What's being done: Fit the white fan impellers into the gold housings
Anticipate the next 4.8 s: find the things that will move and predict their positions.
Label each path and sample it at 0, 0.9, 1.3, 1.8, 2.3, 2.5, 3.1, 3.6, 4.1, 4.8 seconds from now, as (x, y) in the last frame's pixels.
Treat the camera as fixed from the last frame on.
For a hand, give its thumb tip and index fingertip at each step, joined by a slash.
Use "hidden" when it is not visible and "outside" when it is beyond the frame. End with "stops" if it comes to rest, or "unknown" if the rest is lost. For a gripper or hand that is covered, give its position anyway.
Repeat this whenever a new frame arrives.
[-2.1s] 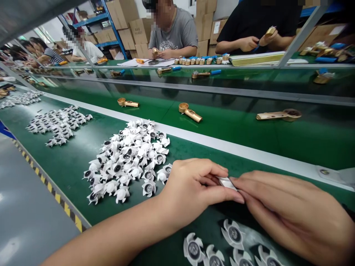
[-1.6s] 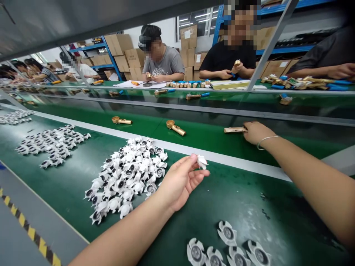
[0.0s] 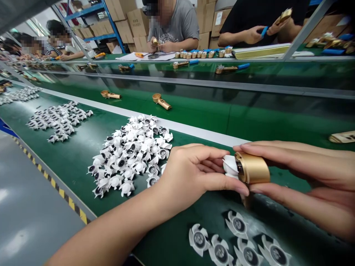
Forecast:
gold fan housing: hidden hidden hidden (235, 115) (152, 104) stops
gold fan housing: (343, 137) (343, 137) (343, 137) (343, 137) (343, 137) (343, 137) (343, 137) (343, 137) (343, 137) (275, 156)
white fan impeller: (231, 166) (229, 169) (228, 171) (225, 113) hidden hidden hidden hidden hidden hidden
white fan impeller: (237, 224) (237, 224) (237, 224) (237, 224) (233, 197) (233, 197) (247, 197) (252, 205) (246, 185) (231, 159)
left hand: (249, 191)/(239, 165) (256, 198)/(246, 170) (253, 195)/(244, 176) (244, 184)/(228, 157) (250, 217)/(240, 187) (239, 214)/(238, 188) (261, 218)/(249, 198) (277, 237)/(255, 204) (269, 213)/(246, 184) (255, 187)/(232, 155)

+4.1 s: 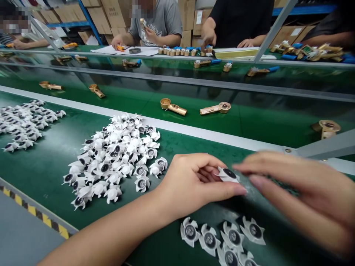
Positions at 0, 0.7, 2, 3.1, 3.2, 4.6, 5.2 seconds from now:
gold fan housing: (216, 109) (250, 147) (231, 146) (151, 109) stops
gold fan housing: (328, 129) (328, 129) (328, 129) (328, 129) (328, 129) (328, 129) (203, 104)
white fan impeller: (227, 175) (214, 154) (216, 134) hidden hidden hidden hidden
white fan impeller: (190, 231) (190, 231) (190, 231) (206, 181) (211, 177) (234, 181) (208, 143)
left hand: (247, 197)/(228, 175) (235, 177)/(214, 149) (226, 197)/(207, 143) (212, 192)/(210, 180) (220, 187)/(217, 176) (247, 210)/(235, 171) (216, 152)/(206, 137)
right hand: (240, 157)/(230, 152) (246, 156)/(245, 128) (227, 139)/(218, 115) (272, 192)/(282, 204) (263, 184)/(265, 190) (247, 189)/(237, 188) (198, 105)/(204, 106)

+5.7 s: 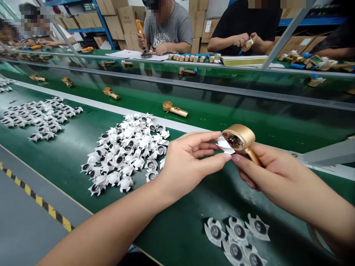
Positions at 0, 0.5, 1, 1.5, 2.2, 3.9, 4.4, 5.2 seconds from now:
gold fan housing: (242, 142) (237, 148) (235, 120) (156, 109) stops
gold fan housing: hidden (342, 133) (342, 133) (342, 133) (342, 133) hidden (240, 159) (236, 161)
white fan impeller: (215, 231) (215, 231) (218, 225) (221, 186) (233, 184) (217, 148) (222, 151) (221, 154)
left hand: (233, 158)/(224, 135) (233, 156)/(220, 133) (223, 248)/(224, 218) (229, 204)/(224, 183) (241, 200)/(235, 185) (228, 158)/(218, 146) (238, 167)/(224, 148) (239, 171)/(218, 141)
right hand: (230, 157)/(243, 171) (229, 162)/(243, 175) (235, 126)/(238, 123) (281, 204)/(272, 199) (245, 180)/(244, 188) unknown

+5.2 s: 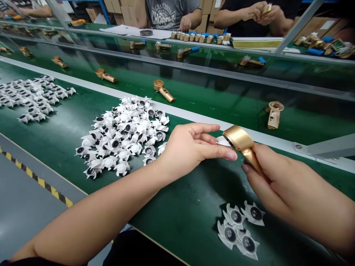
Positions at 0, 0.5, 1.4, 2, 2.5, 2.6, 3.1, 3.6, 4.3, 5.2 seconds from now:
gold fan housing: (244, 146) (233, 129) (120, 73) stops
gold fan housing: (274, 115) (274, 115) (274, 115) (274, 115) (274, 115) (274, 115) (274, 115) (229, 96) (252, 123) (249, 123)
white fan impeller: (224, 141) (222, 129) hidden hidden hidden hidden hidden hidden hidden hidden
white fan impeller: (235, 216) (235, 216) (225, 181) (233, 169) (241, 168) (241, 169) (226, 140) (213, 119) (222, 123) (222, 124)
left hand: (244, 158)/(222, 127) (237, 143)/(210, 119) (232, 194)/(232, 175) (241, 184)/(245, 170) (244, 182)/(248, 161) (244, 182)/(248, 162) (238, 147)/(230, 137) (224, 121)/(212, 112) (237, 132)/(221, 120) (235, 136)/(222, 120)
right hand: (248, 167)/(253, 173) (235, 141)/(238, 142) (291, 197)/(285, 191) (262, 172)/(262, 180) (250, 167)/(251, 174) (249, 168)/(250, 175) (222, 91)/(231, 86) (219, 111)/(221, 120) (236, 143)/(248, 154) (233, 144)/(246, 157)

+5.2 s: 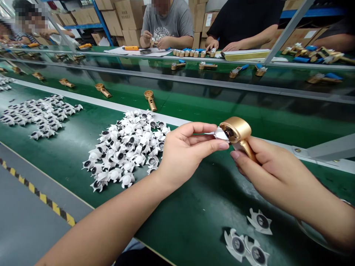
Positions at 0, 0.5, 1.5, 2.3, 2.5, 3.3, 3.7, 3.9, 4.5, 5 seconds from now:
gold fan housing: (239, 137) (241, 138) (247, 139) (247, 113) (231, 116) stops
gold fan housing: hidden hidden hidden hidden hidden (349, 132) (349, 132) (349, 132) (349, 132) (297, 130)
white fan impeller: (236, 244) (236, 244) (236, 244) (236, 244) (226, 207) (222, 179) (249, 195) (250, 197) (246, 193) (236, 168)
left hand: (231, 145)/(219, 131) (230, 146)/(222, 130) (226, 138)/(215, 128) outside/(249, 204) (247, 231)/(238, 198) (230, 195)/(230, 178) (271, 222)/(253, 198) (276, 227)/(252, 198) (275, 222)/(252, 199) (257, 188)/(236, 168)
right hand: (232, 152)/(246, 164) (234, 154)/(245, 165) (232, 161)/(225, 156) (240, 118)/(243, 113) (262, 136)/(262, 134) (278, 189)/(271, 188) (262, 194)/(257, 201) (259, 195)/(255, 201) (264, 203)/(253, 199) (265, 103)/(271, 95)

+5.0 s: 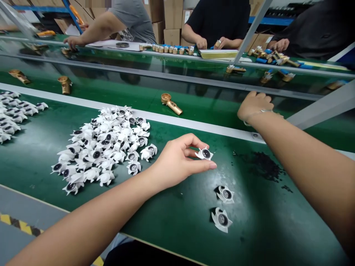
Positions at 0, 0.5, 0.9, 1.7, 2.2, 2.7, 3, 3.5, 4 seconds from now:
gold fan housing: (247, 117) (224, 118) (200, 129) (208, 129) (210, 130) (203, 131) (201, 133) (226, 111) (220, 116)
white fan impeller: (204, 154) (202, 142) (198, 140) (195, 135) (193, 135) (189, 132) (195, 139) hidden hidden
left hand: (218, 167)/(204, 154) (213, 156)/(206, 135) (215, 158)/(202, 141) (209, 148)/(194, 137) (208, 145)/(192, 137) (202, 134)/(180, 127) (197, 129)/(177, 129) (228, 198)/(224, 170) (234, 208)/(231, 181)
right hand: (230, 98)/(235, 91) (223, 129)/(223, 120) (208, 148)/(204, 135) (219, 142)/(211, 126) (226, 144)/(214, 128) (219, 144)/(204, 130) (217, 149)/(201, 133) (225, 118)/(228, 106) (242, 169)/(239, 165)

